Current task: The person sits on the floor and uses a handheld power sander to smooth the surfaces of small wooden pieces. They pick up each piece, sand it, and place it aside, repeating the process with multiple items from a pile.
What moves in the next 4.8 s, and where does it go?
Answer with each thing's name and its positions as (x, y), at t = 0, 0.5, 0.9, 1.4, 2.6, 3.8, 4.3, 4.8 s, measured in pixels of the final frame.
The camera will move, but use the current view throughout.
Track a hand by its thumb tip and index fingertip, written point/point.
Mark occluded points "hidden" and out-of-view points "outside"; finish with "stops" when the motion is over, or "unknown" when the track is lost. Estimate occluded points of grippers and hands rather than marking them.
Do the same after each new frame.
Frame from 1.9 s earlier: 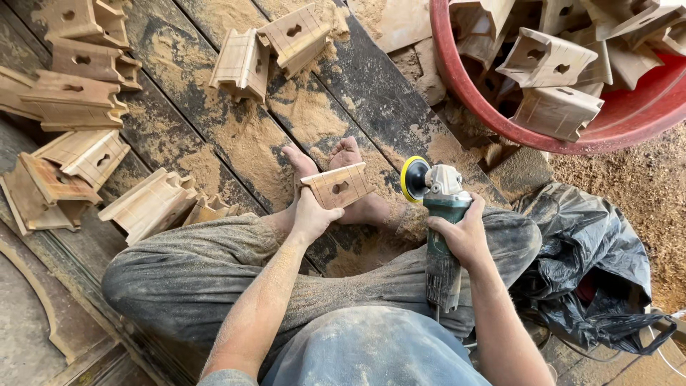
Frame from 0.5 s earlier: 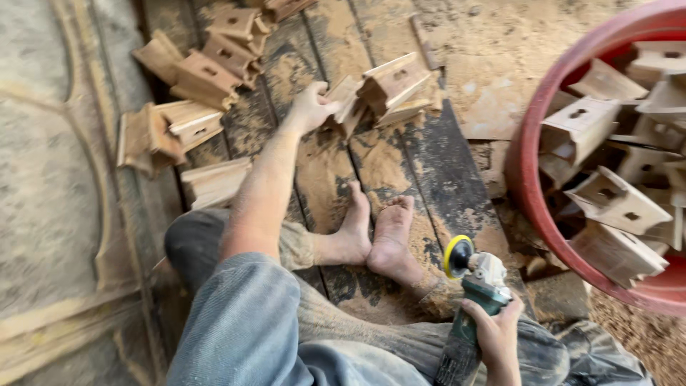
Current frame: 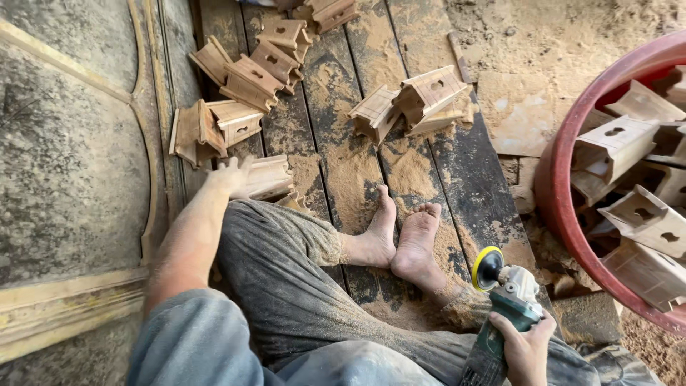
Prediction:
green power sander with yellow disc: (506, 316) (507, 326) (508, 316) (495, 280) (487, 308) (443, 263) (458, 268) (481, 278)
carved wooden block with keyhole slot: (197, 133) (197, 133) (197, 133) (200, 122) (415, 210) (401, 216) (404, 220) (411, 225)
left hand: (248, 193)/(251, 157) (258, 202)/(249, 163) (278, 161)/(267, 139) (221, 140)/(179, 124) (411, 204)/(402, 204) (417, 243)/(415, 232) (406, 248)/(407, 236) (411, 245)/(407, 230)
right hand: (494, 313)/(534, 309) (496, 323)/(539, 322) (492, 319)/(537, 314) (479, 295)/(525, 281) (476, 308)/(511, 292) (425, 268)/(458, 239) (442, 265)/(477, 245) (465, 268)/(503, 259)

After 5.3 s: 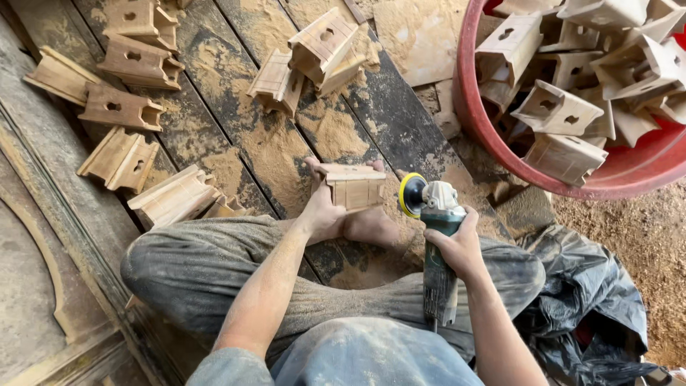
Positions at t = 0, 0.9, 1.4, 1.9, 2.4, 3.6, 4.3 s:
green power sander with yellow disc: (441, 231) (384, 219) (399, 216) (415, 210) (441, 222) (380, 221) (414, 217)
left hand: (345, 207)/(343, 176) (352, 211)/(347, 209) (357, 210)/(351, 198) (356, 205)/(351, 187) (352, 208)/(346, 184) (351, 209)/(347, 206) (356, 206)/(348, 195)
right hand: (424, 229)/(461, 207) (369, 228)/(393, 191) (383, 221)/(411, 189) (399, 214)/(429, 188) (425, 217)/(461, 201) (363, 225)/(388, 191) (399, 218)/(429, 194)

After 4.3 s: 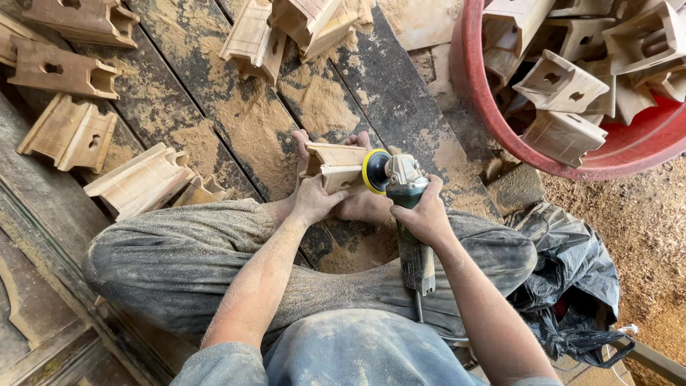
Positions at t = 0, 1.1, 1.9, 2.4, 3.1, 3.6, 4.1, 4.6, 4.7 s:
green power sander with yellow disc: (408, 205) (375, 207) (383, 205) (401, 202) (460, 215) (435, 199) (392, 171) (385, 178) (389, 177)
carved wooden block with keyhole slot: (338, 166) (319, 161) (327, 163) (334, 167) (356, 135) (367, 138) stops
left hand: (347, 191)/(338, 179) (348, 196)/(339, 187) (348, 198)/(336, 195) (344, 196)/(337, 179) (364, 160)/(357, 129) (365, 156)/(346, 136) (387, 171)/(388, 187) (403, 162)/(392, 169) (408, 161)/(398, 169)
right hand: (394, 206)/(425, 179) (362, 221)/(385, 178) (365, 216)/(393, 181) (381, 203)/(411, 176) (444, 207)/(471, 198) (412, 197)/(453, 174) (381, 176)/(404, 147) (386, 171)/(399, 154) (391, 171)/(406, 154)

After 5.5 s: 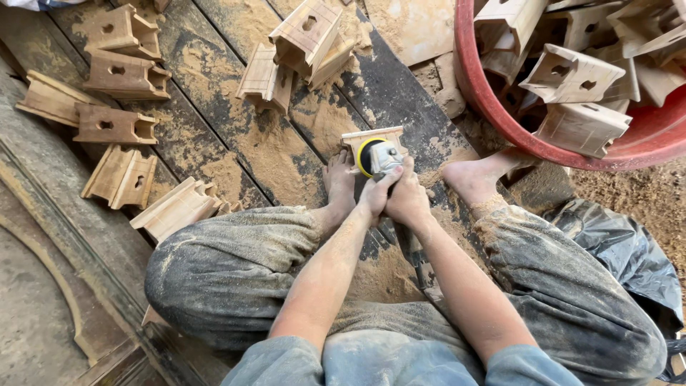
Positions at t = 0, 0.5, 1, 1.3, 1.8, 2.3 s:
green power sander with yellow disc: (392, 188) (383, 187) (373, 191) (412, 199) (405, 200) (412, 198)
left hand: (411, 169)/(408, 177) (400, 164)/(398, 171) (390, 167)/(389, 174) (427, 177)/(423, 183) (421, 179)/(417, 188) (429, 180)/(423, 187)
right hand: (389, 181)/(404, 162) (381, 182)/(397, 159) (373, 190)/(385, 166) (407, 193)/(421, 175) (403, 202)/(417, 176) (411, 198)/(424, 177)

